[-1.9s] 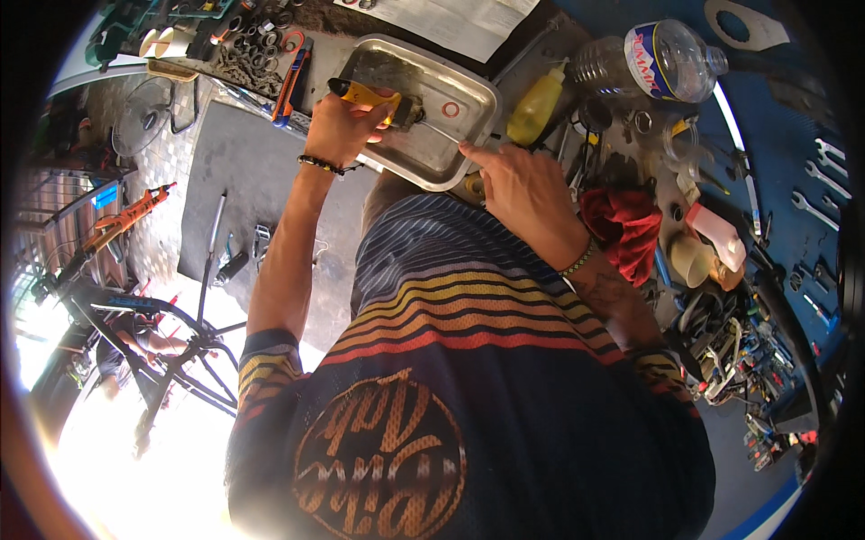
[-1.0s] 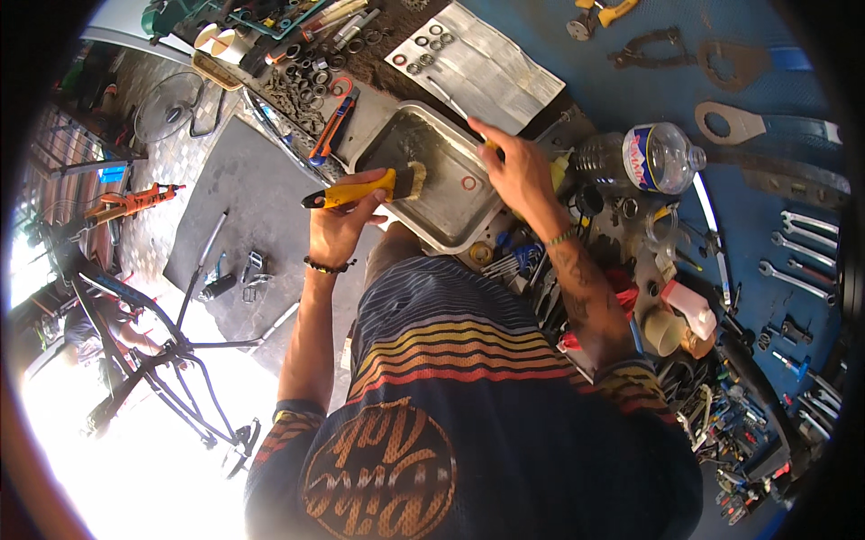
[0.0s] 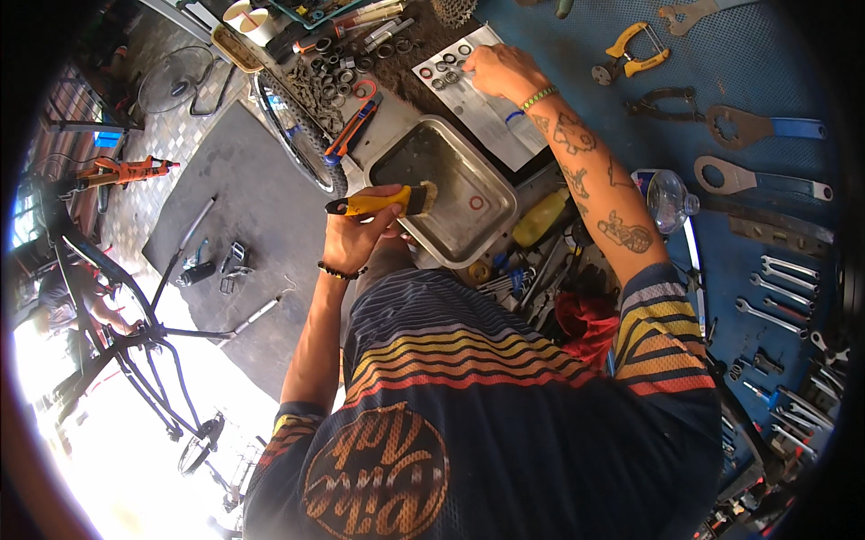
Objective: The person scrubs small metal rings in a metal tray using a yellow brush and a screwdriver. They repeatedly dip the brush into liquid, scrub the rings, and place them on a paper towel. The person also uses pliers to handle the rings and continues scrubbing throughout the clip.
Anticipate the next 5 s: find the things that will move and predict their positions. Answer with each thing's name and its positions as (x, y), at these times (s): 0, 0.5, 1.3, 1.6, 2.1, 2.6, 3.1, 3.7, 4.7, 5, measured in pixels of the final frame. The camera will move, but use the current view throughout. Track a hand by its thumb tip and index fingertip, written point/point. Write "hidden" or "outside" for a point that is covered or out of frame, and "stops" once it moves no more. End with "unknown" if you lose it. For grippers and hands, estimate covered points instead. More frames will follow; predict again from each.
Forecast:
yellow-handled brush: (385, 202) (382, 188) (438, 198) (436, 181) (445, 189) (442, 185) (415, 172) (435, 196) (433, 186) (446, 192)
yellow and black screwdriver: (468, 70) (524, 118) (494, 240) (494, 241) (493, 239) (490, 238) (490, 236) (485, 239) (493, 232) (490, 240)
small red seal ring: (477, 204) (477, 204) (461, 203) (455, 202) (455, 201) (455, 199) (455, 197) hidden (463, 200) (461, 200)
left hand: (399, 207)/(398, 187) (393, 195)/(391, 177) (437, 200)/(437, 187) (446, 192)/(430, 186) (447, 193)/(442, 182) (448, 195)/(445, 182) (424, 180)/(425, 170) (439, 196)/(444, 182) (438, 195)/(432, 189) (445, 196)/(445, 182)
right hand: (479, 76)/(474, 69) (525, 133)/(510, 113) (508, 264)/(500, 242) (504, 271)/(500, 245) (507, 265)/(497, 243) (503, 264)/(493, 242) (503, 264)/(495, 242) (496, 268)/(490, 242) (504, 261)/(495, 238) (503, 265)/(495, 244)

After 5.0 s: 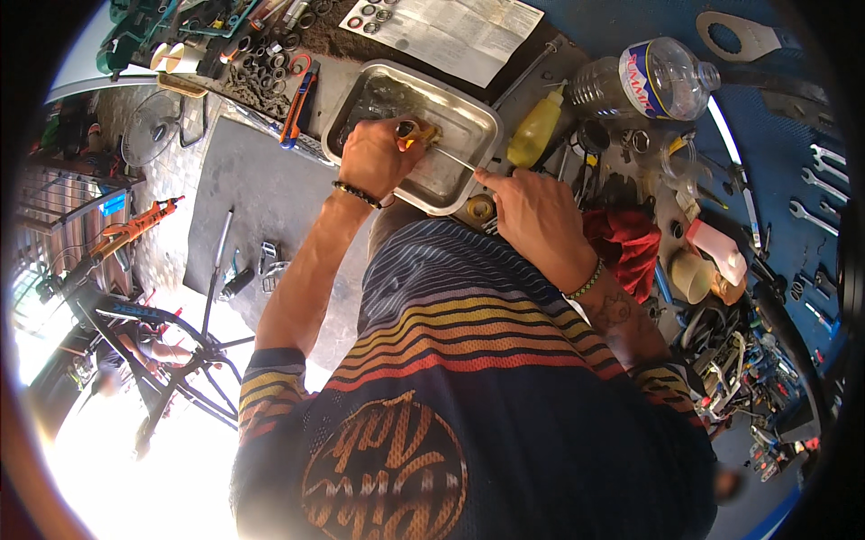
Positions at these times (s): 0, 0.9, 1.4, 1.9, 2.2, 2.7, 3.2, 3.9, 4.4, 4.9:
yellow-handled brush: (416, 134) (396, 126) (374, 132) (362, 166) (372, 175) (370, 161) (361, 88) (389, 151) stops
yellow and black screwdriver: (477, 171) (485, 168) (470, 163) (436, 64) (418, 15) (423, 20) (426, 24) (427, 28) (438, 31) (431, 34)
small red seal ring: (434, 137) (426, 137) (410, 86) (394, 40) (383, 9) (378, 12) (376, 14) (379, 11) (379, 7) (369, 8)
left hand: (416, 138)/(413, 123) (402, 133)/(400, 118) (389, 136)/(387, 121) (368, 164)/(364, 146) (375, 173)/(370, 156) (371, 162)/(366, 143) (363, 93)/(364, 85) (388, 149)/(393, 143) (388, 158)/(391, 149) (391, 161)/(394, 153)
right hand: (500, 196)/(484, 174) (506, 194)/(490, 170) (491, 191)/(474, 164) (447, 84)/(432, 58) (426, 27)/(413, 16) (434, 29)/(421, 18) (437, 33)/(426, 28) (427, 32)/(420, 27) (431, 21)/(414, 18) (424, 25)/(411, 21)

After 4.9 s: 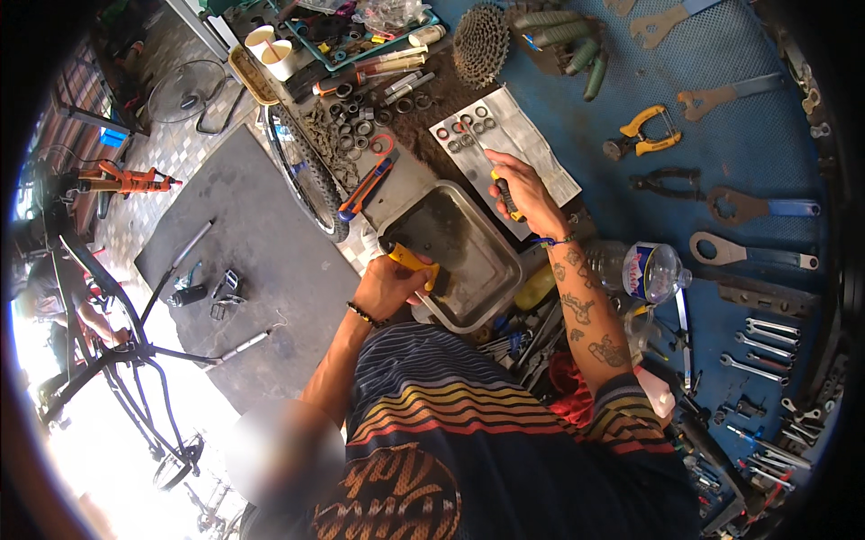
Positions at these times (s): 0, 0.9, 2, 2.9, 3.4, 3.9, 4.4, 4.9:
yellow-handled brush: (412, 262) (413, 259) (400, 249) stops
yellow and black screwdriver: (496, 175) (488, 164) (465, 232) (405, 195) (434, 230) (532, 327) (536, 320) hidden
left hand: (427, 272)/(427, 264) (426, 269)/(427, 261) (391, 247)/(386, 236) (340, 177)/(339, 167) (365, 147)/(370, 146) (364, 152)/(366, 139) (367, 145)/(363, 135) (406, 180)/(416, 159)
right hand: (496, 168)/(484, 155) (484, 177)/(482, 163) (461, 252)/(468, 229) (402, 208)/(408, 189) (431, 241)/(445, 220) (521, 329)/(541, 323) (523, 327)/(548, 314) (490, 295)/(507, 275)

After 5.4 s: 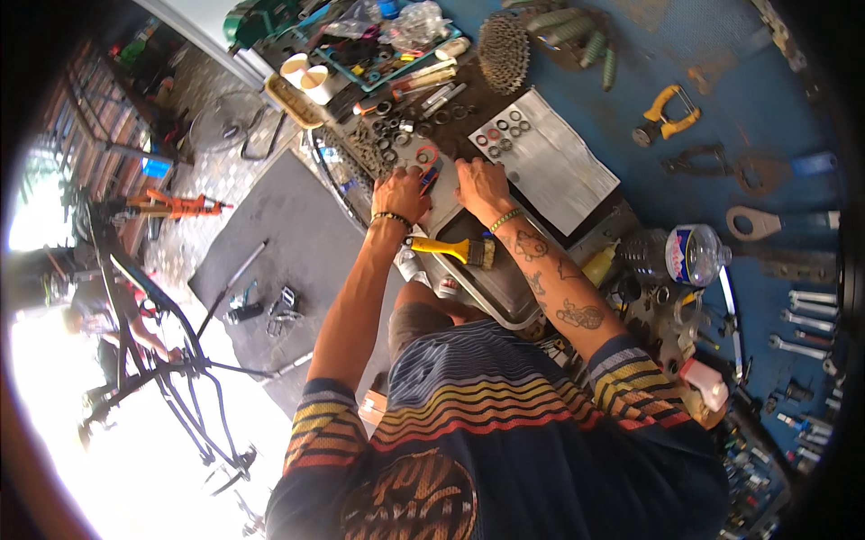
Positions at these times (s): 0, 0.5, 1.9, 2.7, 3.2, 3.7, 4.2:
orange and blue utility knife: (427, 180) (475, 246) (488, 298) (505, 308) (502, 306) (495, 313) (517, 317)
metal bearing ring: (476, 192) (494, 207) (529, 264) (548, 271) (546, 272) (543, 283) (556, 295)
left hand: (426, 197)/(417, 174) (466, 263)/(464, 225) (495, 320)/(493, 264) (509, 329)/(508, 279) (504, 330)/(505, 282) (500, 333)/(504, 285) (503, 329)/(524, 292)
right hand: (457, 185)/(462, 169) (496, 218)/(484, 190) (523, 284)/(527, 245) (542, 289)/(549, 255) (541, 292)/(546, 255) (539, 303)/(544, 267) (552, 313)/(556, 281)

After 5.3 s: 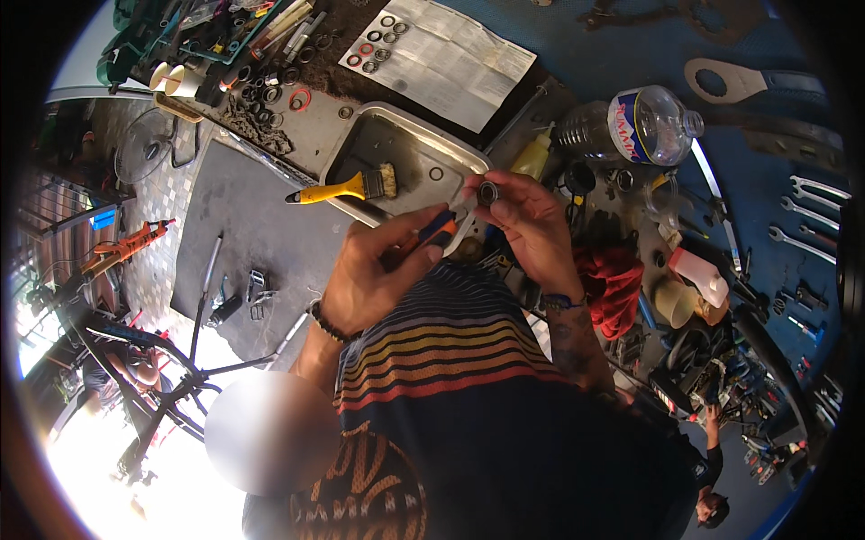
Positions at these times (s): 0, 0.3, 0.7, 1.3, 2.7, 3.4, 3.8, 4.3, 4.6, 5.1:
orange and blue utility knife: (430, 231) (434, 234) (429, 243) (428, 243) (425, 250) (428, 257) (428, 249) (428, 255) (427, 258) (428, 262)
metal bearing ring: (487, 193) (485, 198) (482, 210) (477, 205) (471, 214) (483, 222) (476, 211) (479, 218) (475, 223) (487, 228)
left hand: (430, 254)/(432, 215) (428, 258)/(436, 213) (423, 260)/(438, 221) (427, 271)/(429, 218) (423, 272)/(434, 227) (433, 282)/(438, 233) (424, 273)/(426, 221) (428, 280)/(433, 229) (426, 279)/(435, 235) (429, 289)/(437, 238)
right hand: (496, 204)/(486, 170) (493, 216)/(478, 174) (490, 227)/(477, 187) (480, 227)/(473, 184) (480, 228)/(472, 189) (485, 237)/(477, 199) (483, 226)/(478, 190) (485, 232)/(477, 201) (485, 239)/(473, 206) (488, 248)/(481, 212)

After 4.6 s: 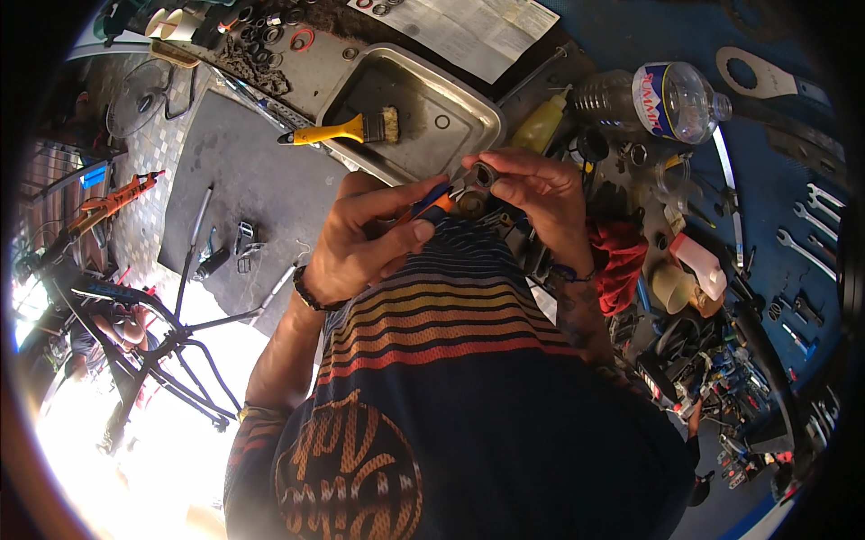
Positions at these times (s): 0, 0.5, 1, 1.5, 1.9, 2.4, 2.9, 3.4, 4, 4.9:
orange and blue utility knife: (427, 207) (429, 212) (429, 210) (430, 210) (410, 185) (422, 152) (415, 154) (325, 188) (317, 196) (315, 151)
metal bearing ring: (482, 174) (496, 180) (493, 175) (494, 171) (486, 147) (453, 138) (461, 126) (424, 109) hidden hidden
metal bearing ring: (350, 53) (350, 53) (350, 53) (350, 53) (350, 53) (350, 53) (350, 53) (350, 53) (356, 54) (339, 80)
left hand: (425, 230)/(438, 184) (428, 241)/(440, 187) (426, 240)/(436, 180) (425, 232)/(436, 174) (419, 203)/(419, 152) (420, 169)/(422, 136) (415, 170)/(413, 135) (335, 204)/(320, 167) (327, 204)/(309, 171) (325, 176)/(312, 138)
right hand: (492, 192)/(483, 155) (496, 201)/(491, 163) (487, 199)/(493, 159) (487, 195)/(494, 154) (481, 160)/(491, 135) (446, 150)/(449, 129) (454, 135)/(453, 116) (427, 119)/(421, 103) (360, 51)/(363, 40) (365, 70)/(342, 68)

